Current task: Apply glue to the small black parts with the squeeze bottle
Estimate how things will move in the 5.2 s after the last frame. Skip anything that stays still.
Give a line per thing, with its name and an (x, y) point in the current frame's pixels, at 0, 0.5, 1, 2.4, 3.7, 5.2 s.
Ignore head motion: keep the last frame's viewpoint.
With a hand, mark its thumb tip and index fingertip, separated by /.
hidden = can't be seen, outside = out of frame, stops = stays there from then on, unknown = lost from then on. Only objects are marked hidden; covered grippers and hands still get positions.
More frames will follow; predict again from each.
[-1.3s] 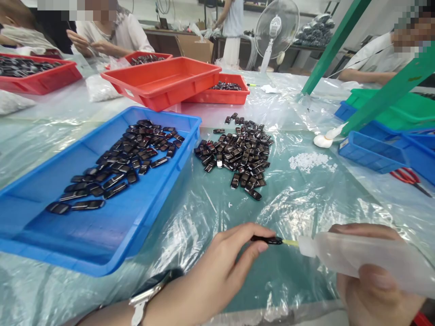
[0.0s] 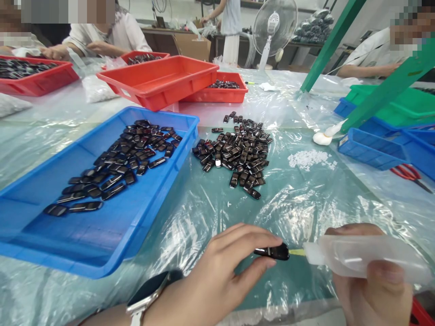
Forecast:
translucent squeeze glue bottle: (367, 258) (368, 261) (343, 215) (304, 200) (304, 200) hidden
small glossy black part: (272, 252) (274, 255) (230, 194) (247, 211) hidden (102, 135)
left hand: (272, 262)/(287, 247) (271, 266)/(287, 252) (231, 200)/(239, 187) (241, 222)/(251, 210) (191, 200)/(223, 165) (253, 229)/(264, 213)
right hand: (379, 258)/(342, 241) (380, 261)/(355, 228) (354, 211)/(348, 216) (260, 214)/(255, 217) (335, 214)/(373, 190) unknown

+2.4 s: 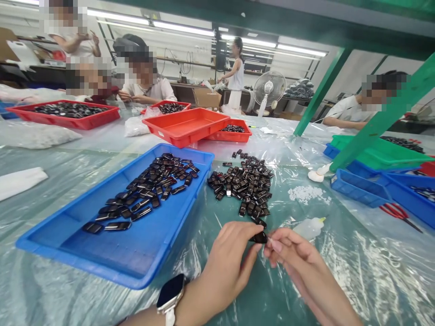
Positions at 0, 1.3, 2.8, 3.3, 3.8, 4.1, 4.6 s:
translucent squeeze glue bottle: (307, 230) (307, 230) hidden hidden (331, 266) stops
small glossy black part: (258, 237) hidden (156, 168) stops
small glossy black part: hidden hidden (259, 246) (267, 258) (273, 267) stops
left hand: (256, 243)/(264, 232) (212, 223)/(242, 194) (265, 253)/(274, 239) (274, 267)/(281, 254) (282, 279)/(285, 261) stops
right hand: (272, 236)/(268, 240) (334, 242)/(363, 223) unknown

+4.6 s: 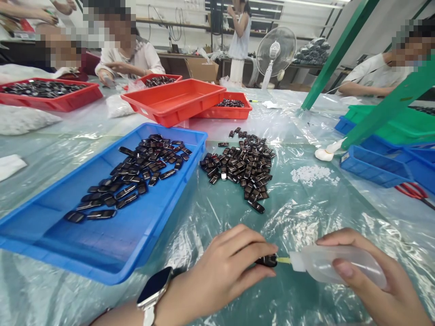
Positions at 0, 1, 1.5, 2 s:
translucent squeeze glue bottle: (338, 266) (336, 265) (337, 267) (351, 271)
small glossy black part: (267, 260) (263, 258) (263, 254) (269, 246)
left hand: (276, 274)/(279, 252) (278, 281)/(277, 243) (280, 272)/(274, 250) (266, 253)/(276, 234)
right hand: (327, 252)/(319, 253) (331, 249)/(320, 248) (335, 254)/(322, 251) (353, 256)/(337, 253)

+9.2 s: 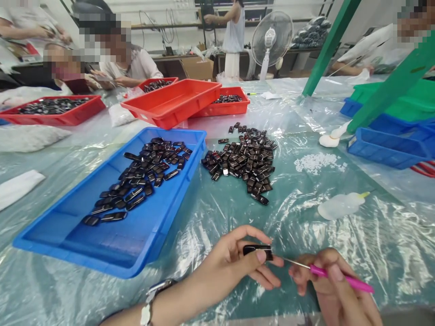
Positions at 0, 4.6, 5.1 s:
small glossy black part: (258, 253) (280, 289) (280, 289)
left hand: (275, 250)/(273, 246) (297, 315)/(294, 283) (300, 315)/(296, 281)

